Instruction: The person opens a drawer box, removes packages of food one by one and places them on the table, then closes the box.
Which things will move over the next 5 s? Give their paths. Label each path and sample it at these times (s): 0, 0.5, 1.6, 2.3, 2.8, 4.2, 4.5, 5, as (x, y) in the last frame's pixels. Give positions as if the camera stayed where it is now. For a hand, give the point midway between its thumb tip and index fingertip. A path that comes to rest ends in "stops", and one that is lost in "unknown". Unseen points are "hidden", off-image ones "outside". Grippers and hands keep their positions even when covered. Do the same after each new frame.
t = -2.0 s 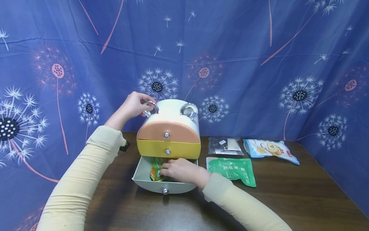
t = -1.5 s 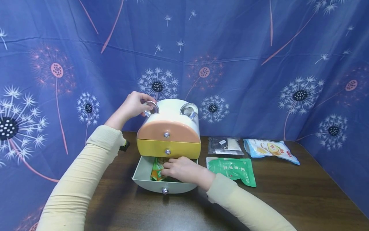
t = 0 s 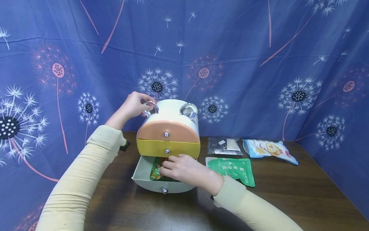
green and yellow soup packet: (160, 169) (162, 168) hidden (200, 154) (217, 145) (259, 147) (265, 149) (271, 156)
right hand: (167, 173) (169, 172) (188, 163) (208, 152) (230, 141) (277, 144) (281, 149) (286, 157)

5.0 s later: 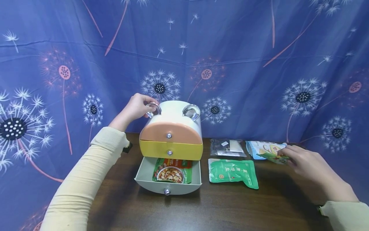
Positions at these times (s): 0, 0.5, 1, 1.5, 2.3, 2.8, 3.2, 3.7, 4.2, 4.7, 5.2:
green and yellow soup packet: (274, 157) (276, 165) (276, 170) (277, 174) (278, 175) (278, 175) (278, 175) (285, 177) stops
right hand: (289, 159) (291, 168) (290, 175) (288, 180) (289, 186) (288, 186) (291, 192) (283, 184) (274, 179) (261, 172) (247, 166)

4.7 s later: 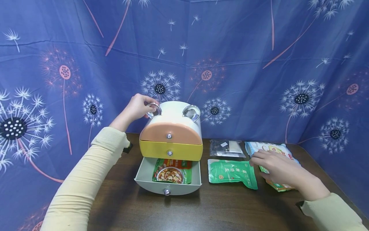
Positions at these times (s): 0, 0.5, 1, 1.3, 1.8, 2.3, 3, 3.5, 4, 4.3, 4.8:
right hand: (260, 172) (247, 166) (236, 161) (226, 156) (212, 152) (201, 154) (187, 165) (181, 173) (179, 179) (177, 180) (174, 178)

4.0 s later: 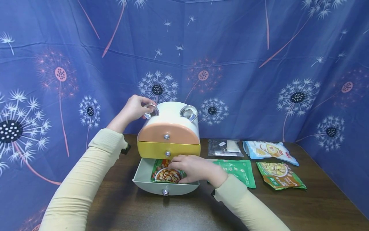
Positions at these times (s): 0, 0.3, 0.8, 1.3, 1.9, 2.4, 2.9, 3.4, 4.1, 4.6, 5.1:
green and red soup packet: (168, 173) (168, 173) (168, 173) (162, 172) (161, 170) (161, 169) (161, 169) (160, 169) (160, 170) (161, 168) (166, 168)
right hand: (177, 179) (175, 180) (172, 179) (167, 179) (167, 178) (167, 176) (170, 172) (169, 173) (168, 174) (170, 173) (175, 172)

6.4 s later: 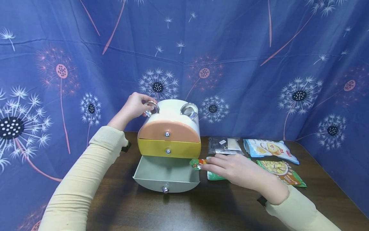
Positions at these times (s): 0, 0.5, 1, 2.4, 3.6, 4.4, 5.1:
green and red soup packet: (199, 164) (209, 172) (220, 182) (230, 198) (230, 201) (232, 192) (232, 192)
right hand: (212, 167) (222, 177) (232, 189) (232, 219) (233, 227) (219, 215) (200, 203)

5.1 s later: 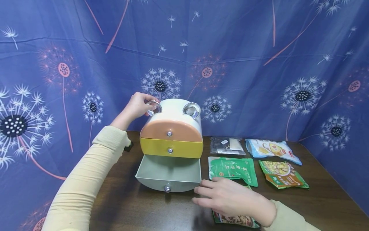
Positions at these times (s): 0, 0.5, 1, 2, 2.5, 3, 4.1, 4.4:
pale green drawer: (168, 178) (168, 178) (168, 178) (168, 176) (169, 176) (170, 173) (170, 170) (170, 168)
right hand: (203, 204) (189, 206) (177, 211) (169, 197) (169, 196) (170, 193) (169, 189) (169, 186)

